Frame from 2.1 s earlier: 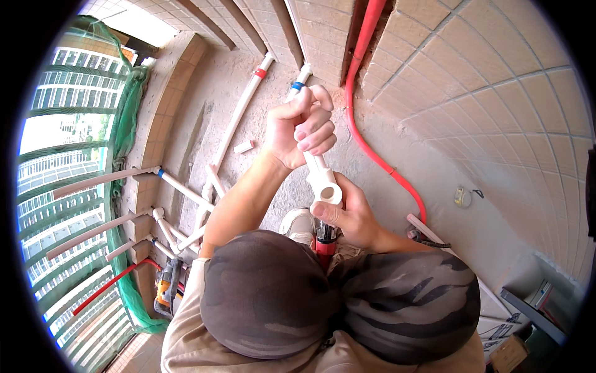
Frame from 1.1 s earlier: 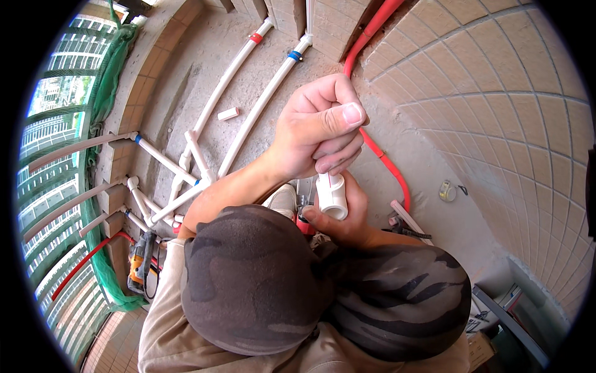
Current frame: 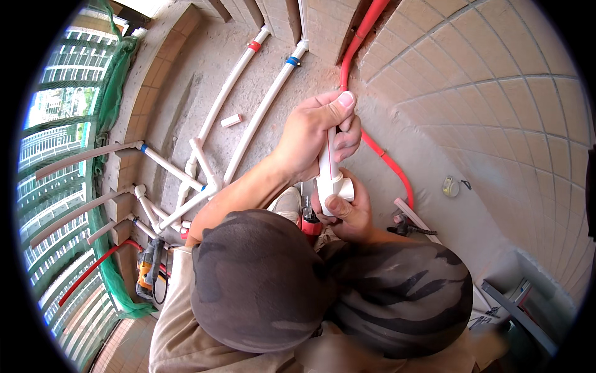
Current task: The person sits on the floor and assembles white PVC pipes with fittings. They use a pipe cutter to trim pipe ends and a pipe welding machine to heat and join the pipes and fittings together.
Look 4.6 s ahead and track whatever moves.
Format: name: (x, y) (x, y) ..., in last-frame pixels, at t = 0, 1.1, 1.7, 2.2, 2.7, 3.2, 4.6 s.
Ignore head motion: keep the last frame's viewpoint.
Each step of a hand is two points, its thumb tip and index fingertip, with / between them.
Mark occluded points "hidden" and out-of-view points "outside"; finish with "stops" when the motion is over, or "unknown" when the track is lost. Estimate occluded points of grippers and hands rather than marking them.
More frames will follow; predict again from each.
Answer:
short white pipe with tee fitting: (329, 171) (329, 167) (334, 177) (316, 175) (321, 175) (320, 170) (309, 164)
left hand: (349, 96)/(343, 123) (341, 92)/(334, 124) (352, 123)/(343, 144) (285, 114)/(297, 145) (302, 81)/(303, 123) (290, 82)/(289, 132) (303, 86)/(323, 98)
right hand: (335, 197)/(325, 185) (317, 201)/(314, 181) (321, 215)/(313, 184) (309, 204)/(311, 175) (310, 197)/(318, 179) (308, 188)/(315, 166) (306, 213)/(302, 165)

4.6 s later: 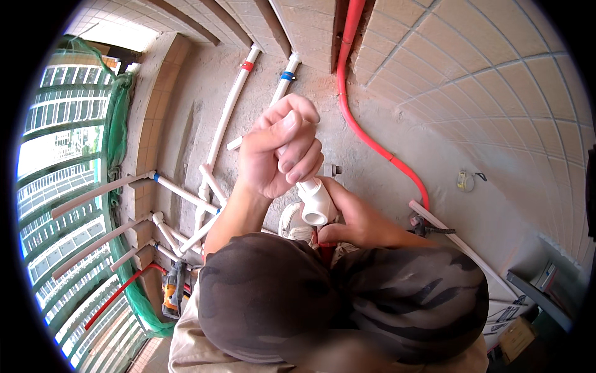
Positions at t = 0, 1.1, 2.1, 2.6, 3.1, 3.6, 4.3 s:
short white pipe with tee fitting: (308, 186) (342, 187) (358, 277) (338, 155) (340, 153) (341, 191) (345, 214)
left hand: (288, 112)/(311, 120) (343, 177)/(348, 140) (367, 283)/(399, 224) (321, 171)/(302, 157) (323, 170)/(322, 156) (327, 209)/(321, 189) (321, 216)/(329, 206)
right hand: (312, 233)/(306, 184) (345, 229)/(335, 195) (331, 243)/(334, 211) (349, 171)/(353, 141) (361, 119)/(338, 125) (341, 213)/(346, 182) (343, 231)/(352, 202)

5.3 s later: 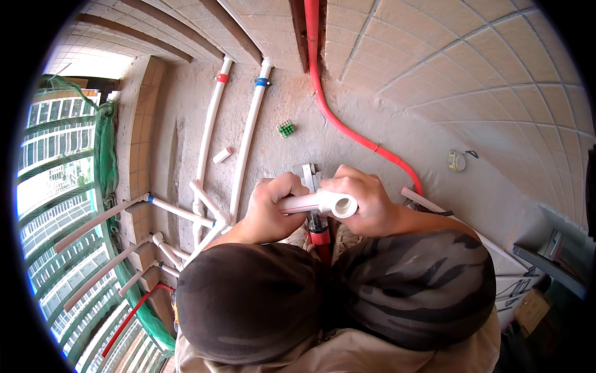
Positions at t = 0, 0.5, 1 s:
short white pipe with tee fitting: (319, 202) (334, 173) (318, 164)
left hand: (307, 201)/(300, 199) (305, 195)/(303, 161) (327, 197)/(322, 158)
right hand: (328, 205)/(325, 187) (335, 192)/(344, 161) (351, 173)/(320, 170)

